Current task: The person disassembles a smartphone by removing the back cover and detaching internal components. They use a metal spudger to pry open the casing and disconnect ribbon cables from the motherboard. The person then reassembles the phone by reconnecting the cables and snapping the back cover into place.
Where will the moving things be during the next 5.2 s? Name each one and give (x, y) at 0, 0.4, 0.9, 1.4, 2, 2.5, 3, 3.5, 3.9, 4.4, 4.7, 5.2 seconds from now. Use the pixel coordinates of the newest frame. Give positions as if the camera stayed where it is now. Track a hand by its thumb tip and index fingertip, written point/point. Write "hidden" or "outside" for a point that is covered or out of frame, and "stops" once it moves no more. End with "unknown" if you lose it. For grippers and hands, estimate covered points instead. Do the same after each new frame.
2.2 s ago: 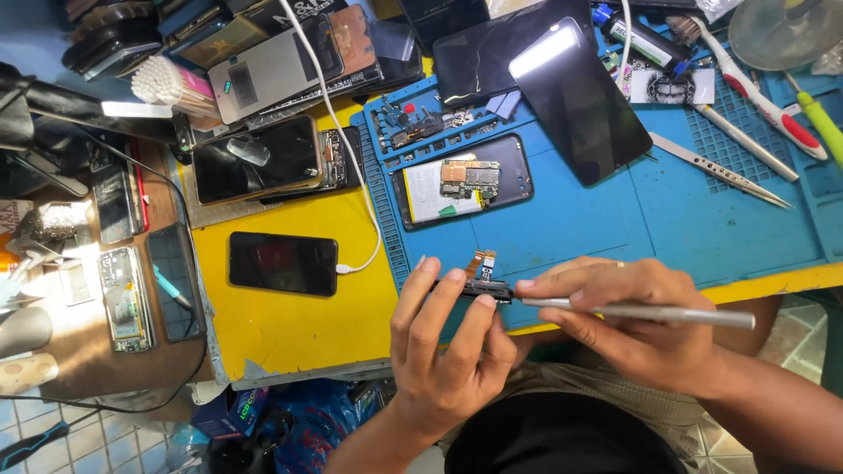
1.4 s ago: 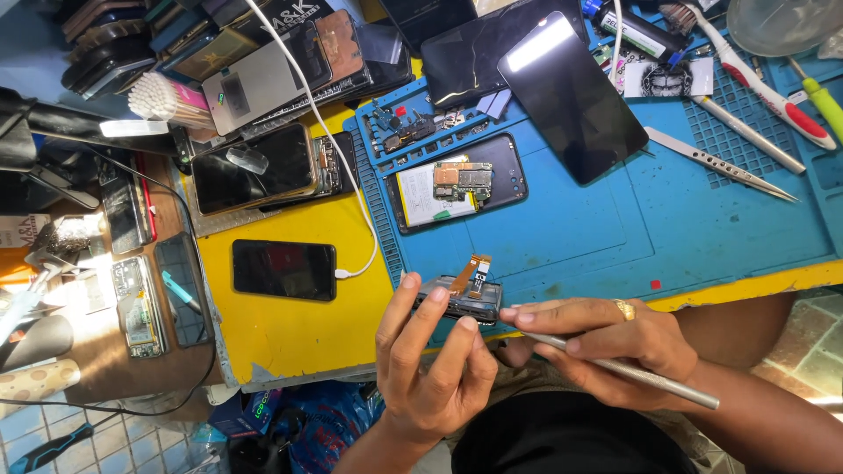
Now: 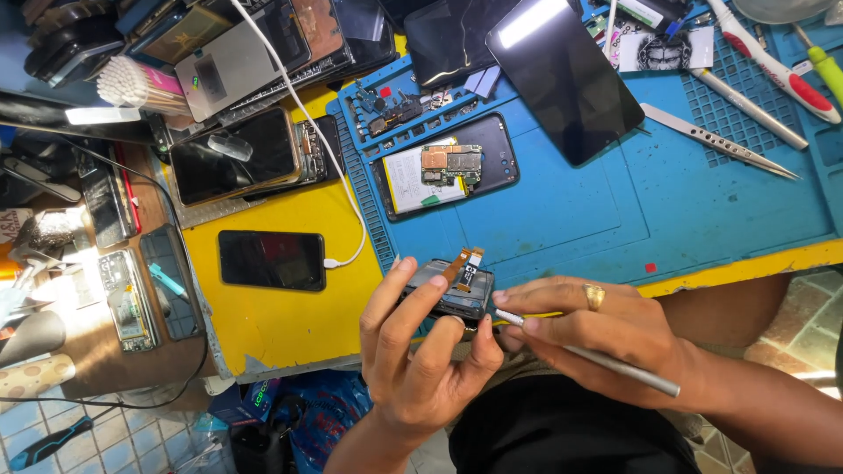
smartphone screen and frame assembly with orange ribbon cables: (450, 290) (451, 291) (452, 288) (445, 288) (443, 289) (443, 291) (444, 291) (440, 292) (438, 268) (426, 270) (427, 270) (427, 243)
silver metal pry tool: (586, 353) (584, 315) (576, 335) (565, 307) (562, 313) (562, 295) (559, 315) (544, 308) (615, 314) (578, 275) (571, 266) (580, 254)
left hand: (487, 324)/(459, 322) (481, 325)/(456, 326) (481, 326)/(455, 323) (495, 310)/(450, 328) (490, 314)/(449, 329) (486, 316)/(452, 324) (486, 316)/(452, 325) (477, 318)/(441, 325) (404, 283)/(365, 274) (385, 277)/(357, 278) (394, 270)/(346, 288) (479, 283)/(473, 264)
right hand: (524, 342)/(529, 334) (515, 328)/(538, 317) (518, 332)/(527, 323) (512, 307)/(531, 306) (508, 313)/(528, 308) (506, 299)/(529, 301) (509, 312)/(527, 307) (502, 302)/(519, 301) (546, 304)/(561, 305) (517, 296)/(528, 285) (507, 286)/(524, 280) (517, 275)/(530, 265)

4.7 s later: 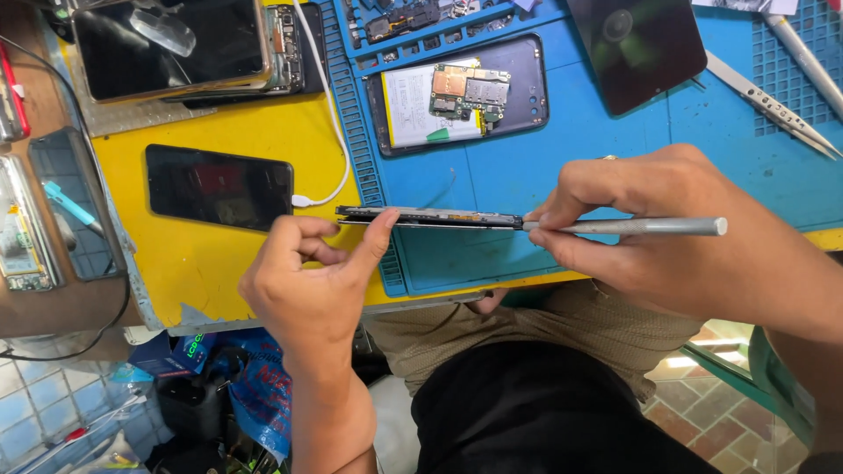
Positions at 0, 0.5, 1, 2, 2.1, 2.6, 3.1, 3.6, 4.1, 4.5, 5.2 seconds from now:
smartphone screen and frame assembly with orange ribbon cables: (432, 217) (442, 183) (430, 218) (438, 218) (438, 219) (445, 214) (442, 212) (449, 214) (476, 205) (490, 190) (488, 190)
silver metal pry tool: (624, 226) (634, 214) (616, 233) (629, 217) (629, 217) (642, 276) (617, 264) (655, 245) (761, 227) (724, 228) (700, 128)
left hand: (391, 213)/(329, 230) (501, 237)/(499, 214) (514, 250)/(497, 237) (517, 250)/(500, 236) (510, 245)/(498, 242) (516, 228)/(495, 250) (518, 229)/(489, 253) (515, 232)/(500, 228) (521, 246)/(463, 216) (541, 202)/(522, 207) (542, 205)/(538, 207)
right hand: (538, 245)/(561, 238) (548, 233)/(566, 221) (540, 251)/(556, 242) (540, 247)/(570, 249) (541, 249)/(574, 249) (561, 270)/(577, 264) (552, 255)/(569, 253) (565, 242)/(578, 241) (585, 235)/(601, 231) (594, 229)/(598, 228) (578, 208)/(624, 228)

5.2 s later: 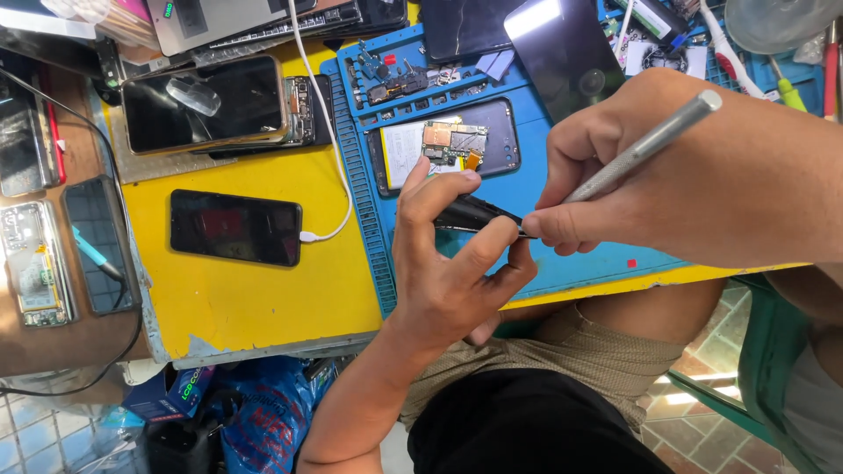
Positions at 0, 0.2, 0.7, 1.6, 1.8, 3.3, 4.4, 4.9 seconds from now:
smartphone screen and frame assembly with orange ribbon cables: (468, 215) (466, 216) (461, 218) (455, 223) (452, 227) (420, 236) (407, 234) (401, 236)
silver metal pry tool: (622, 163) (614, 159) (634, 258) (628, 216) (620, 276) (651, 281) (541, 242) (520, 254)
left hand: (513, 227)/(507, 226) (510, 229)/(507, 228) (527, 237)/(499, 237) (508, 238)/(484, 243) (518, 249)/(479, 244) (474, 249)/(440, 261) (437, 270)/(433, 257) (449, 246)/(427, 262)
right hand: (539, 227)/(576, 241) (538, 228)/(569, 249) (541, 253)/(573, 261) (521, 253)/(556, 260) (529, 276)/(541, 266) (567, 301)/(574, 284) (477, 273)/(485, 260) (473, 276)/(484, 266)

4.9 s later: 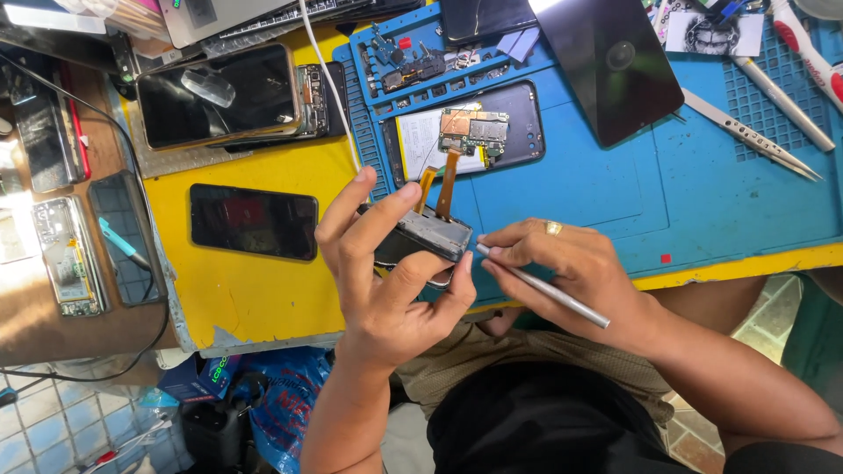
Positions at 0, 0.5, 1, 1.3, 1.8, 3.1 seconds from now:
smartphone screen and frame assembly with orange ribbon cables: (415, 240) (414, 244) (416, 240) (420, 243) (433, 242) (473, 232)
silver metal pry tool: (543, 286) (522, 282) (515, 277) (523, 284) (807, 50) (788, 106)
left hand: (465, 250)/(442, 267) (448, 258)/(443, 256) (447, 258)/(449, 252) (450, 263)/(449, 248) (477, 264)/(434, 249) (491, 288)/(463, 163)
right hand: (491, 279)/(503, 269) (482, 266)/(495, 255) (480, 264)/(497, 257) (477, 262)/(488, 254) (742, 100)/(781, 129) (487, 302)/(493, 178)

